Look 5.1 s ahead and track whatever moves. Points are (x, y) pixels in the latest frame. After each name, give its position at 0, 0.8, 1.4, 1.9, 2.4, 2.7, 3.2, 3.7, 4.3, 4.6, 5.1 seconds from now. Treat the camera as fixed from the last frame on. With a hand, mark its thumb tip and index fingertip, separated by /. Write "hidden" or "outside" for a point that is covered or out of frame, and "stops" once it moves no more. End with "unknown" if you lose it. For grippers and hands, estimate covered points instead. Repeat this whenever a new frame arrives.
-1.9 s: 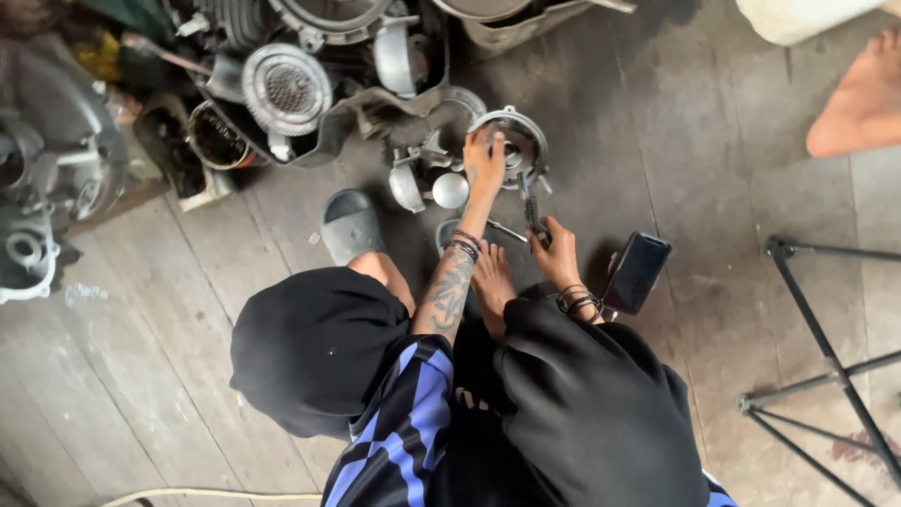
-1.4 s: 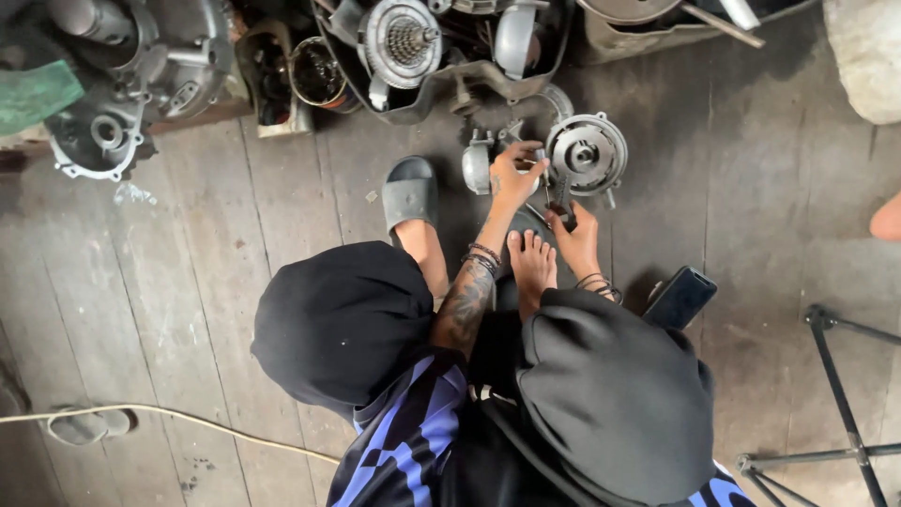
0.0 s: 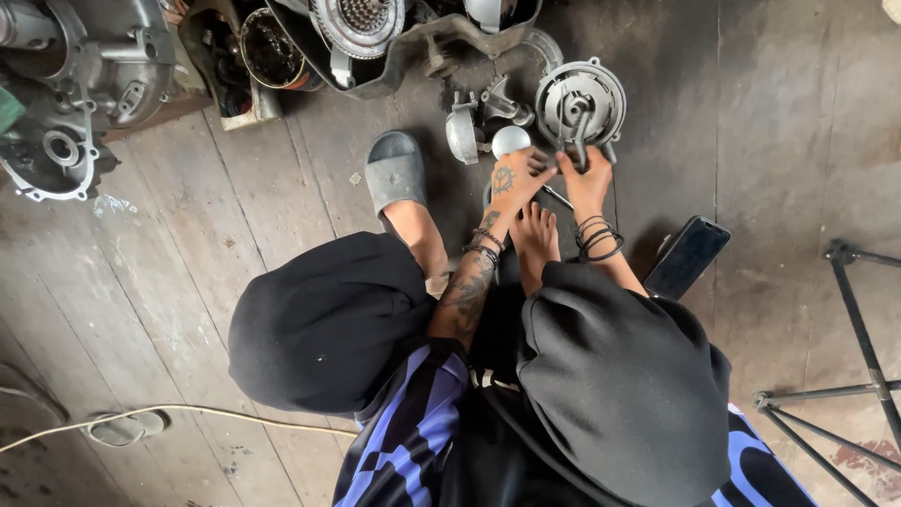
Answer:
silver engine piston: (511, 142) (513, 141) (513, 139) (524, 130) (550, 169) (557, 349) (478, 468) outside outside outside outside
black long-handled brush: (579, 146) (593, 155) (582, 120) (583, 138) (712, 234) (880, 382) outside outside (638, 475) (655, 461) outside
left hand: (553, 172)/(543, 162) (518, 170)/(512, 122) (513, 166)/(512, 121) (538, 150)/(519, 95) (483, 198)/(556, 9) (582, 481)/(604, 171) outside/(539, 283) outside/(606, 404) outside/(482, 383) outside/(533, 409) outside/(578, 365)
right hand: (560, 155)/(569, 152) (594, 123)/(593, 134) (588, 97)/(581, 99) (590, 120)/(578, 144) (697, 296)/(694, 195) (636, 400)/(821, 372) outside outside outside/(648, 439) outside/(653, 436) outside/(668, 503)

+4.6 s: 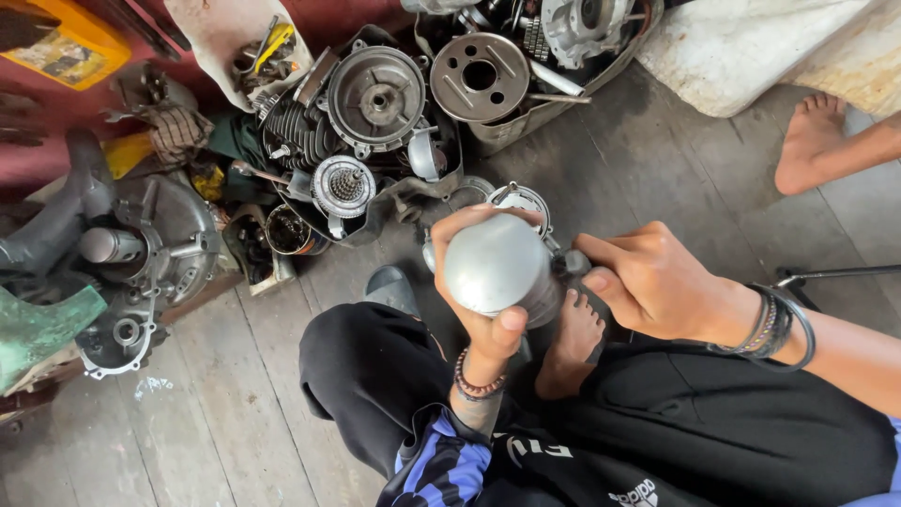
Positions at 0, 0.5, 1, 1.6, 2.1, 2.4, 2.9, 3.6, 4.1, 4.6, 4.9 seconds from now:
silver engine piston: (501, 268) (521, 271) (505, 252) (524, 250) (530, 270) (535, 267) (531, 260) (520, 260) (514, 261) (527, 261) (506, 247)
black long-handled brush: (577, 263) (587, 259) (555, 317) (659, 219) (668, 241) (642, 282) (626, 282) (632, 263) (629, 256) (637, 261) (628, 263)
left hand: (534, 322)/(489, 209) (527, 321)/(512, 211) (510, 295)/(496, 192) (539, 288)/(519, 196) (537, 315)/(528, 215) (543, 311)/(539, 215) (537, 293)/(535, 206) (527, 300)/(519, 207) (531, 296)/(509, 208) (559, 324)/(522, 209) (496, 294)/(458, 199)
right hand: (587, 266)/(586, 274) (596, 270)/(595, 286) (547, 323)/(584, 302) (578, 303)/(617, 244) (571, 356)/(614, 301) (578, 341)/(614, 283) (564, 341)/(606, 293) (576, 338)/(605, 282) (576, 331)/(612, 277) (588, 320)/(624, 269) (576, 313)/(611, 268)

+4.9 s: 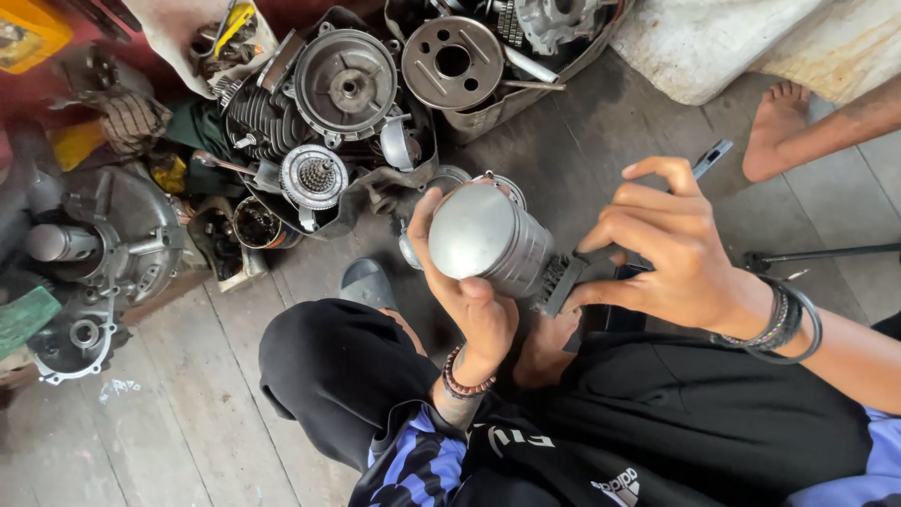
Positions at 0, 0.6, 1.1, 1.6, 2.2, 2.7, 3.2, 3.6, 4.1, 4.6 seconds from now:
silver engine piston: (489, 241) (505, 265) (478, 273) (481, 249) (369, 278) (289, 240) (343, 161) (366, 127) (381, 164) (374, 172)
black long-handled brush: (612, 256) (585, 255) (566, 264) (582, 257) (494, 261) (431, 223) (441, 149) (446, 111) (455, 175) (455, 205)
left hand: (479, 290)/(438, 191) (555, 311)/(496, 208) (554, 303)/(456, 233) (516, 276)/(466, 197) (393, 300)/(375, 217) (321, 252)/(300, 194) outside (411, 157)/(380, 103) (414, 181)/(393, 142) (409, 188)/(390, 154)
right hand: (561, 308)/(595, 261) (581, 269)/(601, 264) (556, 274)/(595, 282) (572, 262)/(602, 262) (479, 279)/(514, 239) (417, 230)/(433, 210) (522, 7)/(521, 24) (447, 119)/(446, 133) (451, 183)/(459, 173) (441, 216)/(447, 198)

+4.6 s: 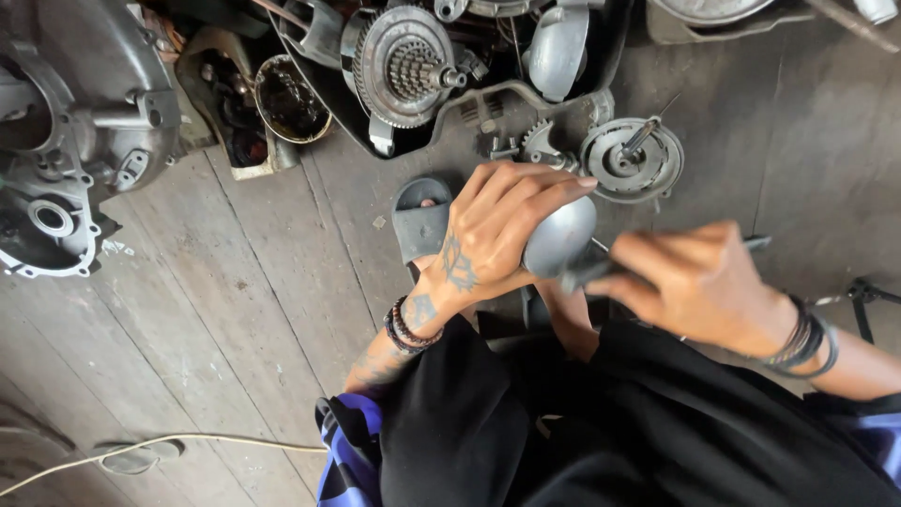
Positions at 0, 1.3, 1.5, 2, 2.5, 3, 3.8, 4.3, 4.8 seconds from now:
silver engine piston: (559, 235) (558, 213) (581, 221) (578, 207) (570, 204) stops
black long-handled brush: (633, 263) (611, 220) (611, 213) (604, 222) (595, 229) (621, 201) hidden hidden (616, 217)
metal gear selector housing with spring: (508, 186) (508, 186) (508, 186) (508, 186) (513, 175) (497, 182) (575, 289) (582, 325) (600, 334)
left hand: (585, 234)/(587, 177) (572, 236)/(566, 194) (580, 240)/(592, 197) (557, 210)/(590, 190) (526, 196)/(504, 164) (505, 206)/(480, 172) (553, 298)/(577, 240) (552, 290)/(602, 280) (565, 309)/(613, 294)
right hand: (601, 264)/(625, 244) (605, 227)/(622, 232) (608, 228)/(619, 226) (593, 233)/(608, 227) (593, 239)/(602, 226) (600, 209)/(616, 192) (610, 261)/(614, 258) (656, 295)/(659, 264) (692, 351)/(658, 279)

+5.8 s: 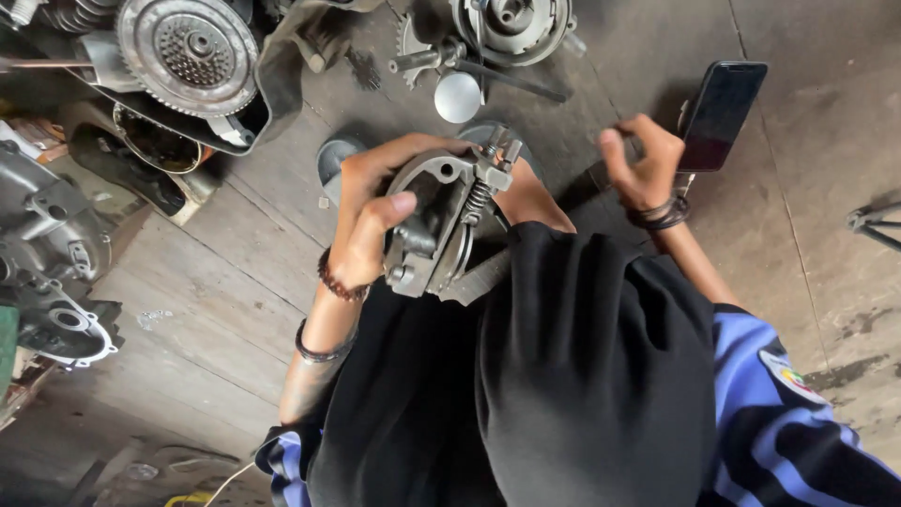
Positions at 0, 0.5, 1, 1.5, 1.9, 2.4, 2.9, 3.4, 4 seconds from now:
metal gear selector housing with spring: (443, 218) (455, 218) (434, 212) (405, 225) (406, 232) (413, 232) (409, 237) (409, 242) (413, 229)
left hand: (411, 215)/(471, 156) (438, 205)/(472, 160) (431, 241)/(428, 161) (422, 255)/(379, 169) (423, 259)/(382, 179) (430, 264)/(393, 187) (429, 269)/(389, 193) (427, 267)/(383, 193) (428, 253)/(385, 181)
right hand: (613, 137)/(617, 135) (528, 143)/(528, 166) (498, 170)/(490, 157) (488, 173)/(492, 124) (498, 161)/(479, 117) (484, 187)/(490, 165) (488, 191)/(473, 111) (490, 179)/(482, 173) (480, 168)/(500, 148)

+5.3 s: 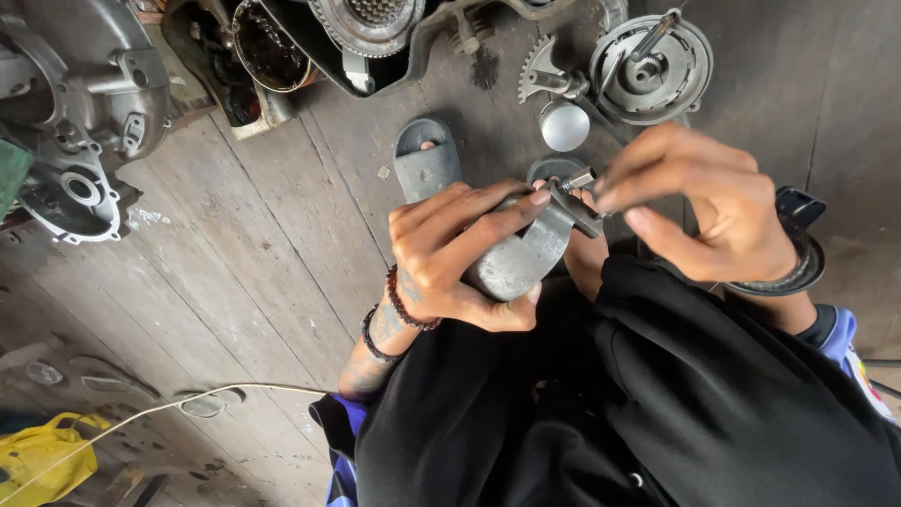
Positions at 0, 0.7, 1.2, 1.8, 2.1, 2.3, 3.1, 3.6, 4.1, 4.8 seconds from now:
right hand: (624, 221)/(616, 193) (626, 223)/(616, 216) (636, 216)/(670, 142) (610, 214)/(658, 139) (616, 214)/(644, 134) (602, 209)/(636, 136) (631, 210)/(665, 119) (642, 213)/(674, 91) (622, 241)/(655, 139) (640, 213)/(678, 159)

